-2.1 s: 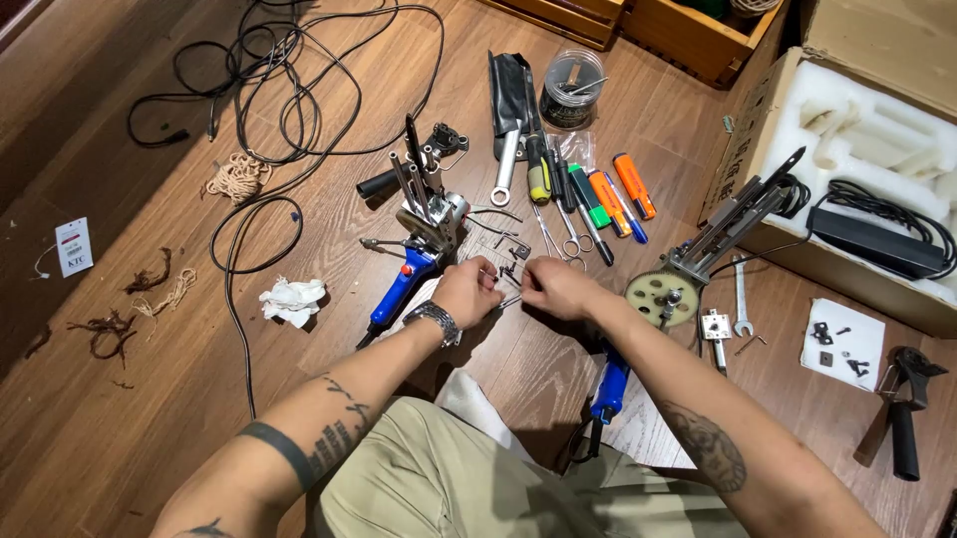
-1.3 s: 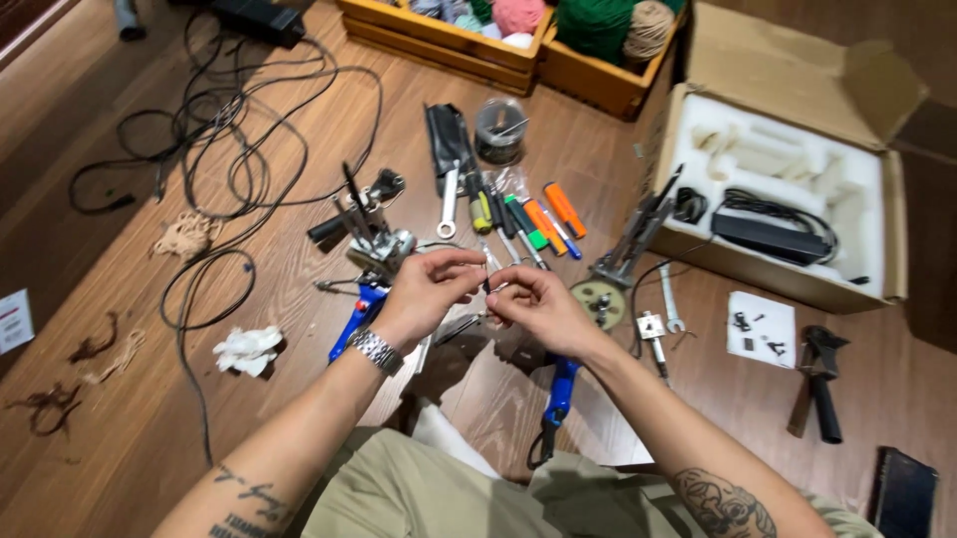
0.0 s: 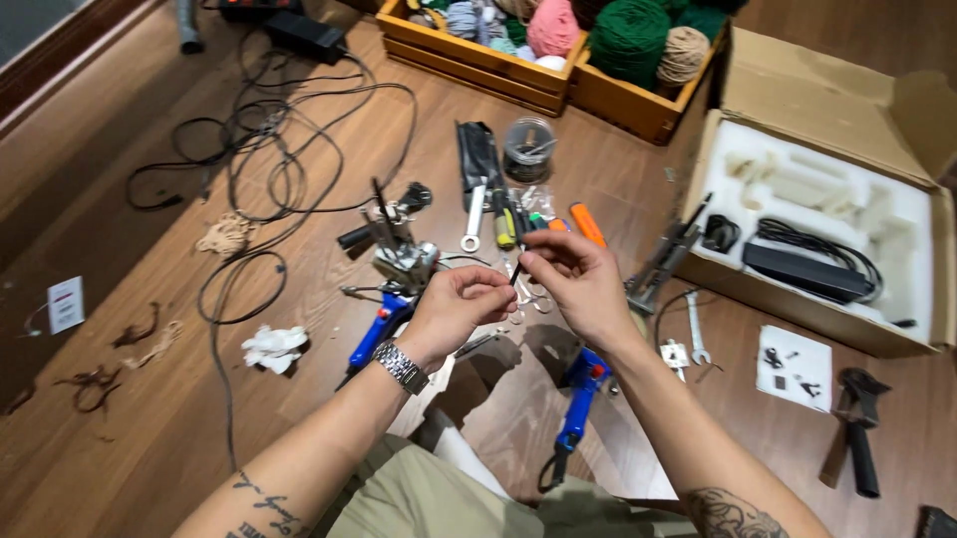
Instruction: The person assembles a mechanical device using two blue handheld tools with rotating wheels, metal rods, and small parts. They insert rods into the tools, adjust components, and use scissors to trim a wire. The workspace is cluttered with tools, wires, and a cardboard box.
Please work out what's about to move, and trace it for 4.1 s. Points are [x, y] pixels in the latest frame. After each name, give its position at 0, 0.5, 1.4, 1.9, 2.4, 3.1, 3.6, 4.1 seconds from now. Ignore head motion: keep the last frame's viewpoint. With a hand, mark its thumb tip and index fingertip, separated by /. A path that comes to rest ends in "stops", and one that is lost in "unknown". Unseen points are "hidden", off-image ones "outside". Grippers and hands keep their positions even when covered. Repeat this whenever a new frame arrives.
blue tufting gun with loose connecting rod: [401, 273] [405, 273] [417, 267] [421, 258] [472, 295] [515, 325] [502, 327] [488, 337]
thin dark metal rod: [516, 271] [472, 198] hidden hidden hidden hidden [560, 310] [640, 229]
left hand: [515, 291]/[512, 285] [401, 316]/[372, 302] [413, 334]/[408, 339] [356, 289]/[386, 330] [378, 363]/[403, 346] [493, 373]/[501, 395] [471, 382]/[457, 403] [441, 385]/[429, 402]
right hand: [523, 257]/[528, 235] [464, 209]/[468, 188] [419, 248]/[444, 236] [460, 225]/[458, 238] [511, 260]/[499, 284] [555, 294]/[538, 308] [578, 309]/[562, 291] [655, 220]/[666, 210]

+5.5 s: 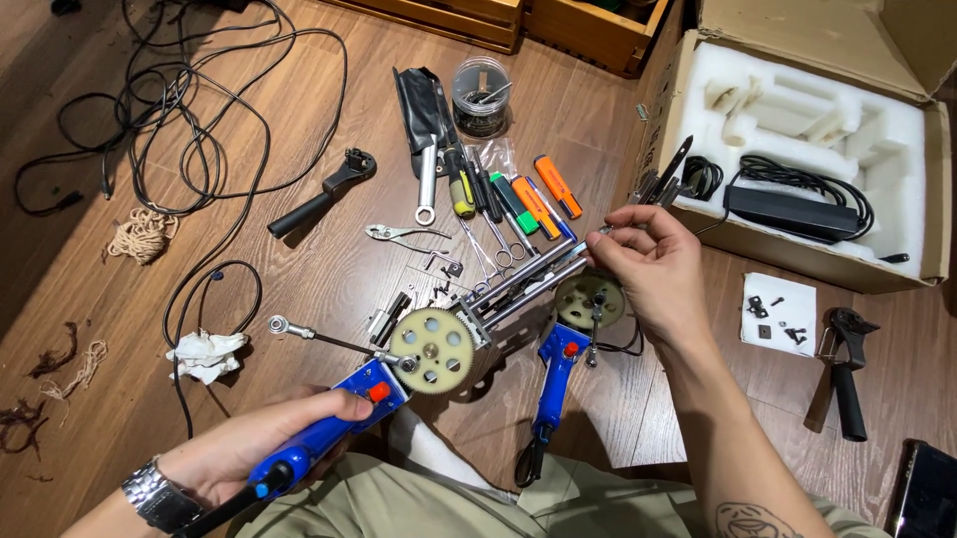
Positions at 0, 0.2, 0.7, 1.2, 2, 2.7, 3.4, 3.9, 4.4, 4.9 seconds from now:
thin dark metal rod: [580, 248] [585, 258] [593, 270] [591, 281] [615, 284] [598, 295] [597, 298] hidden hidden hidden
left hand: [366, 405]/[365, 426] [349, 411]/[356, 422] [340, 408]/[349, 412] [339, 408]/[350, 424] [345, 406]/[363, 418] [345, 412]/[362, 426] [345, 409]/[358, 417] [341, 420]/[362, 417] [337, 407]/[360, 409] [334, 393]/[350, 406]
right hand: [592, 239]/[606, 223] [612, 253]/[618, 231] [610, 281]/[618, 258] [614, 297]/[609, 273] [644, 295]/[641, 278] [640, 309]/[629, 285] [642, 311]/[625, 287] [642, 308]/[674, 277] [650, 294]/[675, 271] [661, 292]/[668, 278]

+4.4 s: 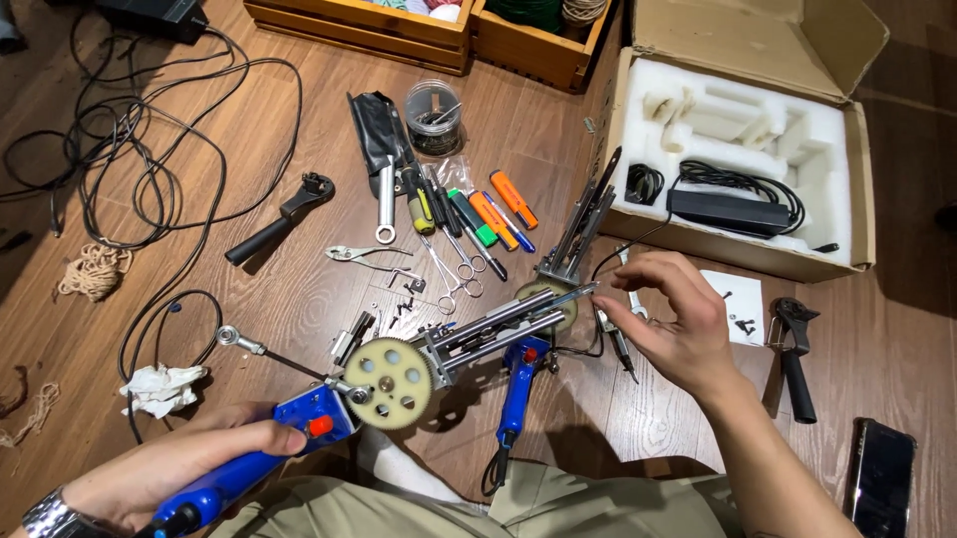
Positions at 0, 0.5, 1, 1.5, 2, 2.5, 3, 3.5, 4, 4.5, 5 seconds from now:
blue tufting gun with loose connecting rod: [387, 384] [382, 372] [375, 369] [371, 367] [344, 380] [312, 366] [273, 352] [278, 361] [282, 361] [289, 362] [300, 372]
left hand: [298, 435]/[326, 436] [296, 421]/[315, 434] [292, 415]/[304, 434] [290, 417]/[302, 441] [267, 436]/[270, 467] [240, 427]/[235, 456] [213, 419]/[216, 442] [217, 427]/[221, 466] [222, 428]/[229, 450] [232, 430]/[244, 446] [237, 437]/[243, 457]
right hand: [598, 302]/[618, 278] [609, 299]/[615, 285] [605, 300]/[609, 291] [598, 310]/[602, 299] [584, 322]/[587, 309] [573, 330]/[574, 320] [471, 331]/[474, 325] [437, 340]/[429, 321] [435, 349]/[427, 325] [446, 319]/[446, 313] [452, 310]/[444, 313]

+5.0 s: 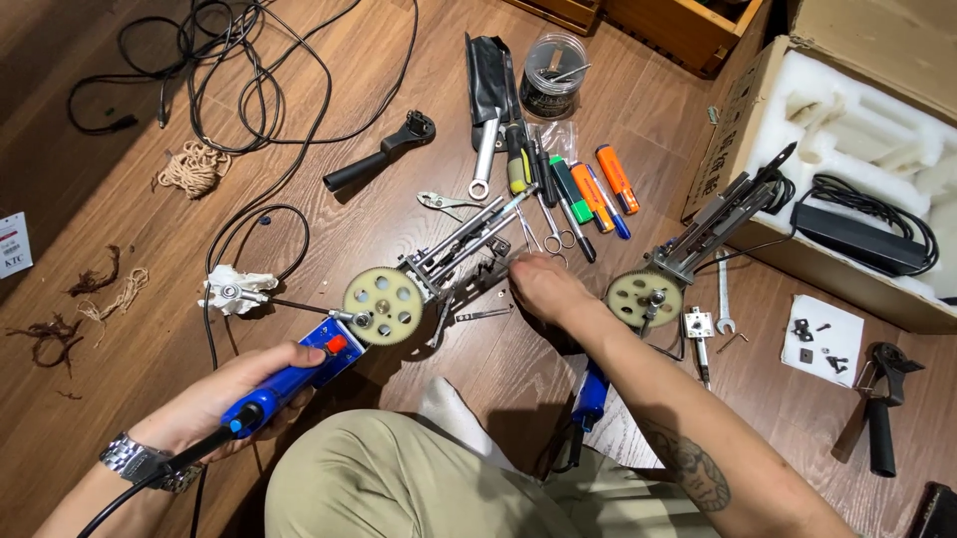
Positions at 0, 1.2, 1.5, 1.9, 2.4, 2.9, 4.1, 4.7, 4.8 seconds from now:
blue tufting gun with loose connecting rod: [383, 305] [421, 342] [433, 332] [447, 320] [459, 320] [465, 330] [364, 289] [352, 296] [353, 295]
left hand: [320, 354]/[318, 374] [338, 376]/[354, 398] [325, 439]/[361, 373] [374, 347]/[385, 375] [389, 343]/[389, 380] [383, 356]/[394, 376] [311, 344]/[312, 367] [304, 353]/[309, 371] [308, 353]/[310, 379]
right hand: [525, 277]/[514, 279] [626, 281]/[621, 265] [653, 287]/[648, 271] [665, 297]/[668, 288] [678, 295]/[662, 280] [652, 300]/[640, 298] [534, 294]/[515, 292] [527, 299]/[538, 289] [544, 266]/[553, 267]

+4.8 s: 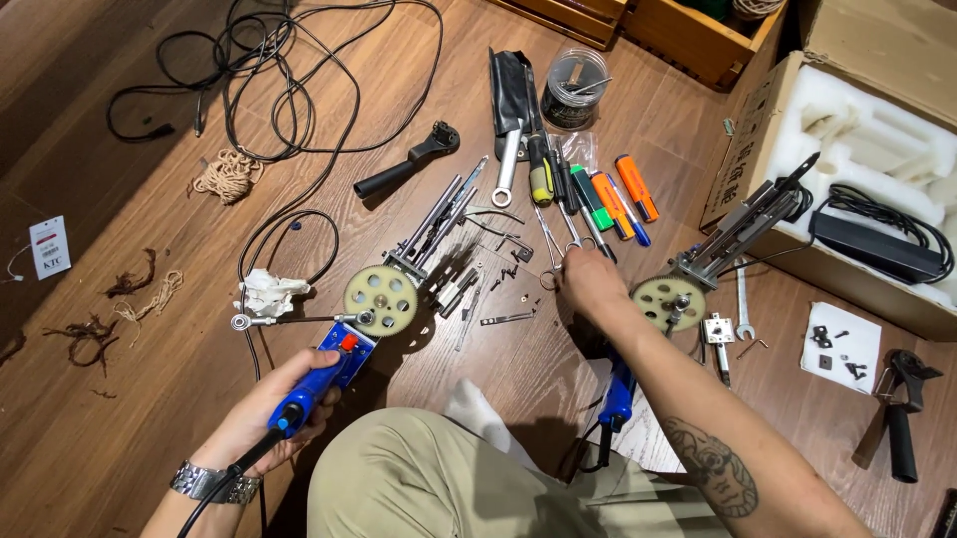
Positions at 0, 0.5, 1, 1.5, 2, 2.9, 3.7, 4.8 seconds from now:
blue tufting gun with loose connecting rod: [380, 300] [382, 302] [385, 299] [387, 302] [400, 314] [401, 312] stops
left hand: [337, 356]/[337, 382] [337, 355]/[337, 390] [339, 355]/[344, 383] [341, 356]/[341, 383] [353, 369]/[359, 382] [355, 372]/[349, 369] [349, 361]/[345, 368] [351, 360]/[341, 360]
right hand: [561, 274]/[570, 275] [588, 277]/[577, 269] [548, 290]/[574, 249] [561, 273]/[576, 267] [573, 244]/[553, 292] [554, 239]/[528, 286] [562, 242]/[552, 280] [593, 227]/[562, 278]

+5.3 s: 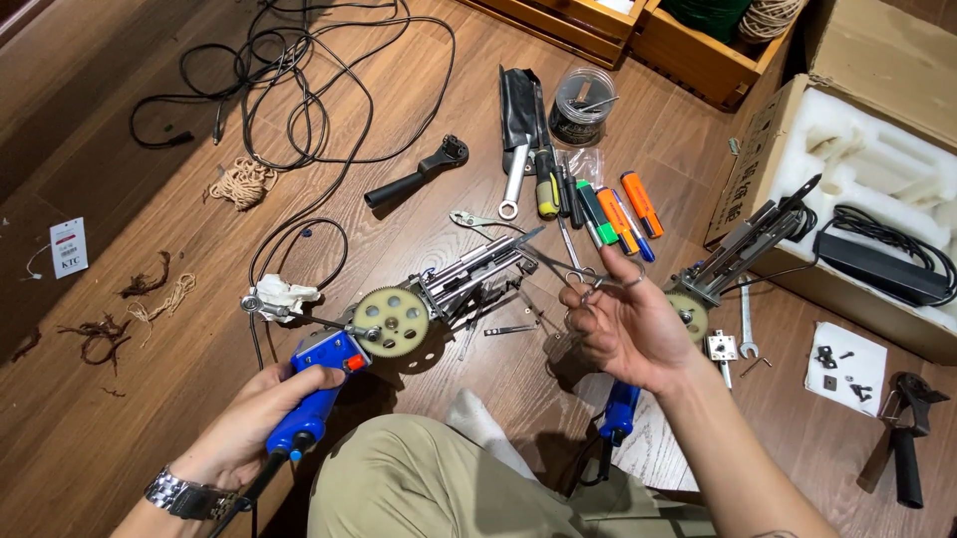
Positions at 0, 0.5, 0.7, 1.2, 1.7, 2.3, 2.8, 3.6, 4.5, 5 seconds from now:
blue tufting gun with loose connecting rod: [390, 321] [374, 321] [369, 322] [359, 313] [387, 284] [401, 278] [392, 278] [394, 286] [421, 303] [372, 323]
blue tufting gun with dark needle: [679, 320] [679, 320] [679, 320] [679, 320] [685, 320] [730, 282] [724, 269] [727, 262] [733, 255] [733, 255]
long steel scissor-style forceps: [571, 273] [561, 283] [554, 279] stops
left hand: [338, 375]/[337, 369] [313, 373]/[313, 400] [307, 377]/[306, 394] [296, 367]/[293, 397] [323, 334]/[318, 378] [336, 326]/[332, 362] [325, 324]/[325, 368] [328, 334]/[322, 380] [347, 349]/[342, 371] [294, 374]/[296, 400]
right hand: [608, 251]/[576, 300] [548, 320]/[579, 295] [548, 324]/[563, 304] [685, 359]/[680, 382] [623, 392]/[631, 399] [694, 364]/[706, 373] [681, 347]/[679, 340] [696, 336]/[699, 353] [721, 291]/[735, 277] [510, 346]/[507, 328]

